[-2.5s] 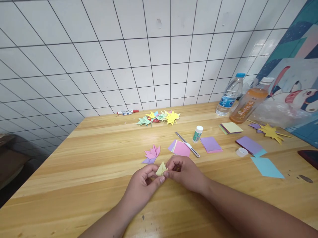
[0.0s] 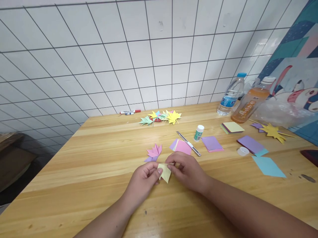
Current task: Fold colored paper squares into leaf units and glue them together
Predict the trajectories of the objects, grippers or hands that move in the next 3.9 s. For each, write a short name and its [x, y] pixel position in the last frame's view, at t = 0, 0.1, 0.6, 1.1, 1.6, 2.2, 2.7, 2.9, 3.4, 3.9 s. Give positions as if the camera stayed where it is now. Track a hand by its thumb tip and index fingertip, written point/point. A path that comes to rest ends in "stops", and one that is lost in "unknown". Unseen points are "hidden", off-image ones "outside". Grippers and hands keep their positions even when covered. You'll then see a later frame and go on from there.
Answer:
left hand: [164, 169]/[165, 171] [163, 167]/[164, 170] [162, 165]/[163, 167] [163, 166]/[163, 170] [164, 168]/[164, 172] [165, 169]/[168, 172] [163, 167]/[166, 170] [163, 167]/[167, 172] [163, 167]/[165, 163] [165, 169]/[163, 157]
right hand: [171, 165]/[166, 164] [172, 165]/[164, 162] [171, 167]/[164, 168] [171, 169]/[163, 170] [168, 171]/[166, 171] [168, 171]/[167, 172] [168, 172]/[161, 169] [168, 172]/[165, 173] [170, 172]/[164, 176] [165, 170]/[165, 169]

